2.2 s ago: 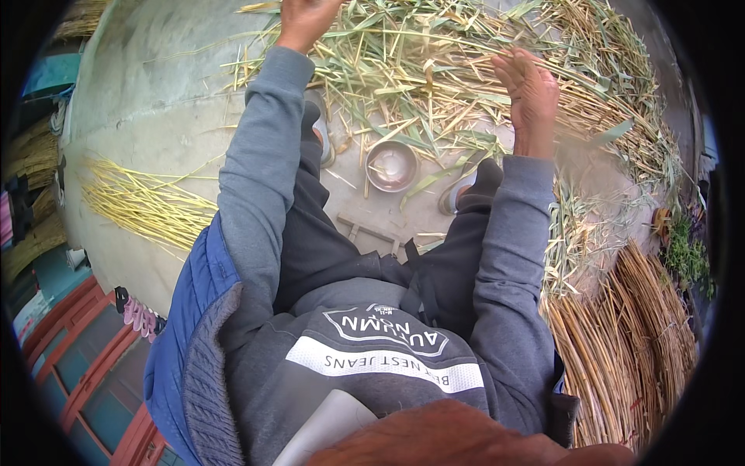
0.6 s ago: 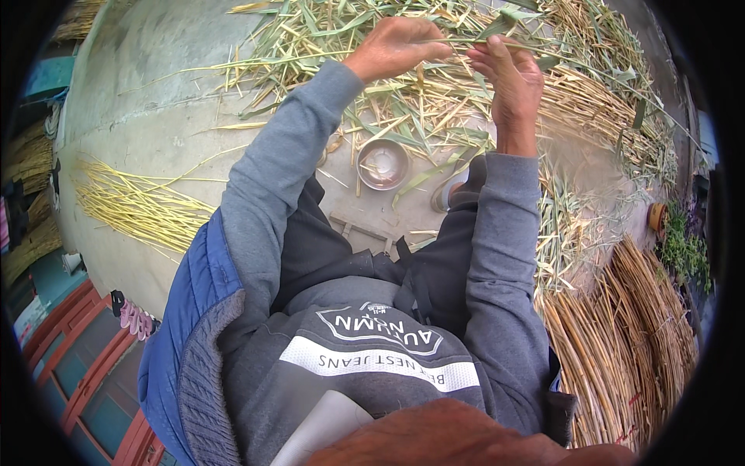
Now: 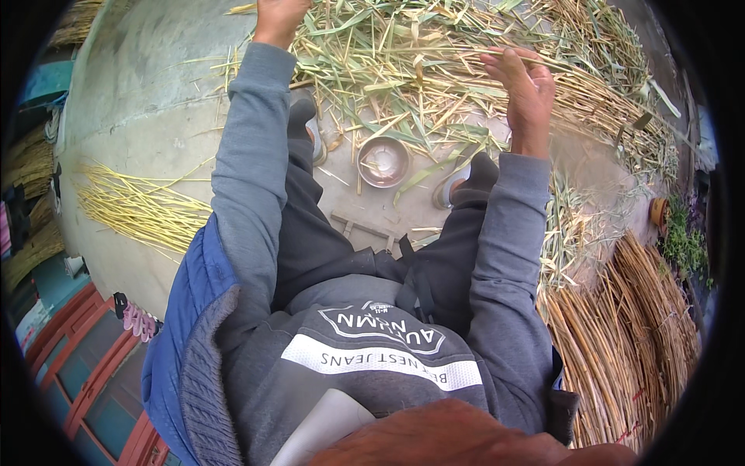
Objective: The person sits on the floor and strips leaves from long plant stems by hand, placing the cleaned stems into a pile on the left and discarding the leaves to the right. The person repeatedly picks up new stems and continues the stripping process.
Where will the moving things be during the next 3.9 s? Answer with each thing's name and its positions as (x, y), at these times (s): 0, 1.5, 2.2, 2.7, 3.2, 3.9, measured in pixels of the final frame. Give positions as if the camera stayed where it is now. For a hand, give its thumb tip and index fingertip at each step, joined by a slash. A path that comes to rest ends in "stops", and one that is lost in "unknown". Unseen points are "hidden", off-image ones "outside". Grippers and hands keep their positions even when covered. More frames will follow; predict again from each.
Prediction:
thin reed stem with green leaves: (448, 49) (444, 18) (437, 17) (448, 30) (449, 36) (441, 37)
left hand: outside (376, 13)/(365, 6) (395, 11)/(383, 8) (443, 44)/(434, 36) (388, 15)/(381, 7) (412, 41)/(404, 32)

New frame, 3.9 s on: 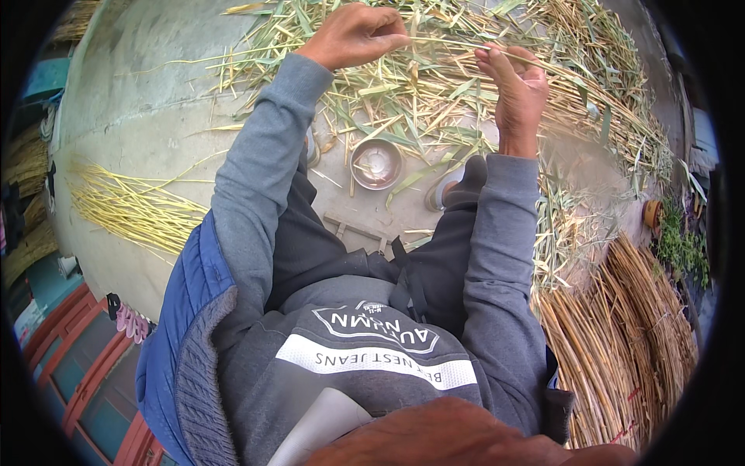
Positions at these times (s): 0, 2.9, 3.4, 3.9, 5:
thin reed stem with green leaves: (436, 40) (193, 178) hidden hidden hidden
left hand: (407, 43)/(400, 35) (254, 152)/(248, 139) (268, 150)/(260, 144) (244, 150)/(236, 139) (375, 177)/(373, 162)

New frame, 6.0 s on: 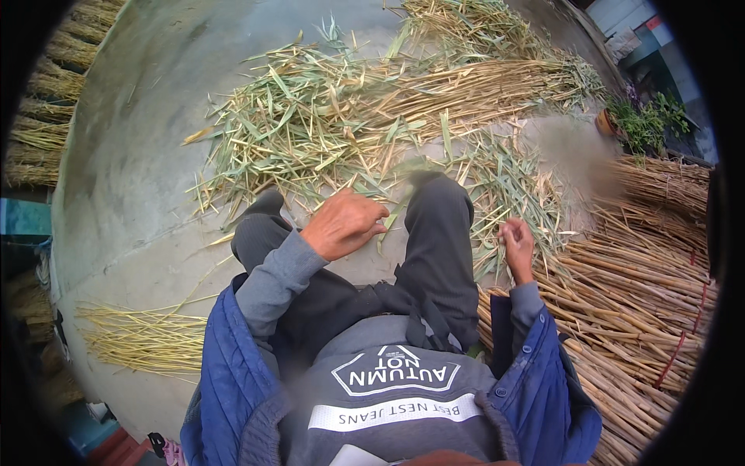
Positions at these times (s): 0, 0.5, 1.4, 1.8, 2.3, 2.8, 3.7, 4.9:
bunch of unstripped tan reeds: (477, 90) (477, 90) (477, 90) (477, 90) (441, 96) (439, 92) (423, 98) (457, 84)
left hand: (385, 231)/(382, 218) (346, 184)/(336, 171) (334, 167)/(333, 150) (334, 170)/(337, 152) (336, 173)/(339, 153) (341, 168)/(340, 153) (329, 168)/(328, 150) (339, 168)/(337, 150)
right hand: (504, 228)/(506, 222) (431, 119)/(434, 120) (423, 151)/(422, 149) (424, 140)/(424, 138) (420, 134)/(420, 127) (410, 127)/(407, 121) (395, 115)/(390, 108) (395, 126)/(400, 122)

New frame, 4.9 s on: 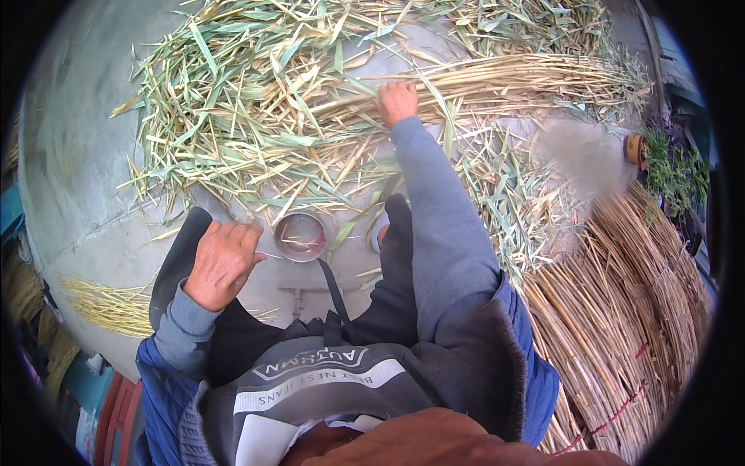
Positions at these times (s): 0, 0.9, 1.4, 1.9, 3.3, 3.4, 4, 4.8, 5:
long thick yellow reed stem: hidden (493, 171) (395, 186) (356, 159) (319, 187) (317, 185) (287, 163) (215, 185) (232, 138)
bunch of unstripped tan reeds: (489, 86) (509, 305) (397, 297) stops
left hand: (262, 259)/(258, 231) (276, 210)/(259, 197) (219, 199)/(205, 196) (197, 214)/(177, 219) (194, 242)/(172, 231) (191, 245)/(170, 232) (137, 268)/(126, 260) (162, 252)/(154, 249) (101, 251)/(84, 251)
right hand: (374, 100)/(383, 95) (347, 166)/(346, 145) (497, 207)/(511, 196) (354, 109)/(354, 111) (289, 157)/(278, 146) (287, 157)/(278, 145) (452, 100)/(435, 94) (354, 113)/(351, 107) (324, 114)/(330, 107)

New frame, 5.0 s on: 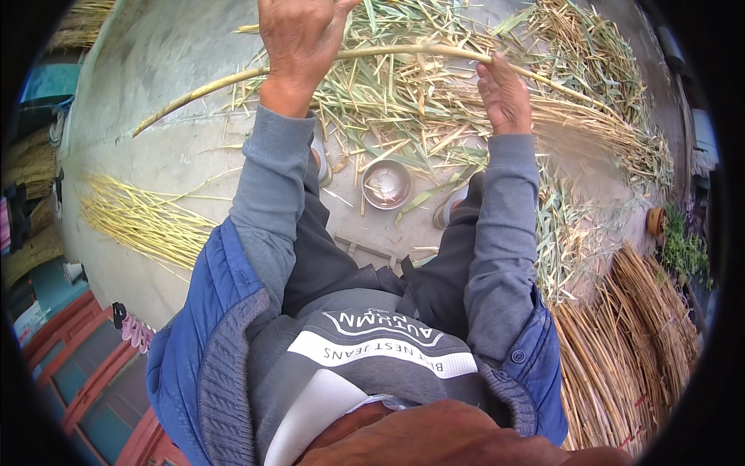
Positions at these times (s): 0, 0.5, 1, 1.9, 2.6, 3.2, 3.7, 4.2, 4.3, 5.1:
long thick yellow reed stem: (425, 49) (404, 49) (397, 47) (401, 47) (428, 46) (458, 58) (454, 55) (461, 56) (462, 56) (467, 62)
left hand: (369, 7)/outside (386, 57)/(369, 51) (371, 55)/(356, 50) (340, 11)/(325, 4) (401, 52)/(394, 37) (378, 34)/(372, 31) (389, 50)/(387, 37) (427, 63)/(419, 43) (444, 66)/(434, 46) (441, 59)/(420, 74)
right hand: (495, 57)/(492, 59) (495, 55)/(490, 58) (481, 52)/(475, 46) (495, 59)/(490, 55) (526, 65)/(517, 61) (535, 80)/(529, 68) (548, 79)/(544, 70) (502, 64)/(493, 61) (491, 61)/(481, 60) (482, 66)/(472, 47)

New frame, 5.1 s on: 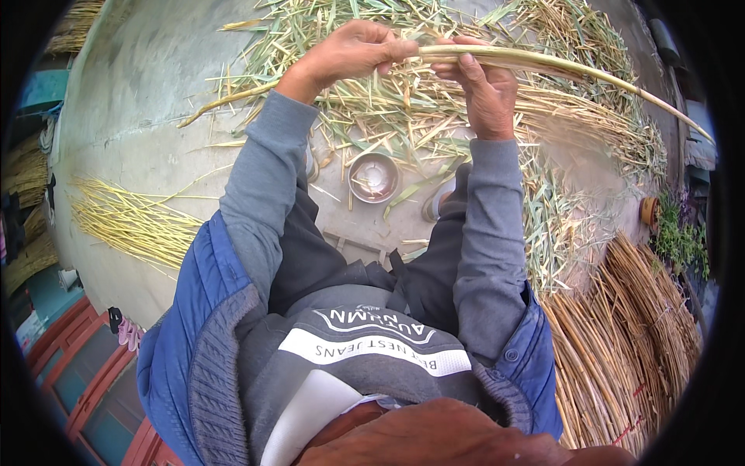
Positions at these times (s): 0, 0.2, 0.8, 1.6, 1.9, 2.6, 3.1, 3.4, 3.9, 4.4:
long thick yellow reed stem: (448, 50) (448, 53) (446, 44) (453, 61) (445, 57) (453, 64) (448, 62) (456, 65) (458, 69) (426, 70)
long dry brown leaf sheath: hidden hidden hidden (509, 75) (520, 65) (515, 52) (521, 63) (522, 66) (519, 66) (419, 32)
left hand: (421, 48)/(400, 64) (411, 53)/(390, 72) (355, 39)/(346, 41) (363, 57)/(355, 51) (389, 62)/(384, 48) (436, 69)/(432, 55) (420, 67)/(414, 58) (419, 71)/(411, 61) (417, 70)/(408, 62) (356, 22)/(346, 11)
right hand: (464, 53)/(454, 35) (459, 61)/(450, 42) (550, 86)/(549, 60) (526, 74)/(521, 63) (514, 70)/(510, 61) (510, 63)/(503, 58) (536, 72)/(529, 66) (531, 70)/(524, 66) (526, 73)/(518, 68) (539, 77)/(534, 72)

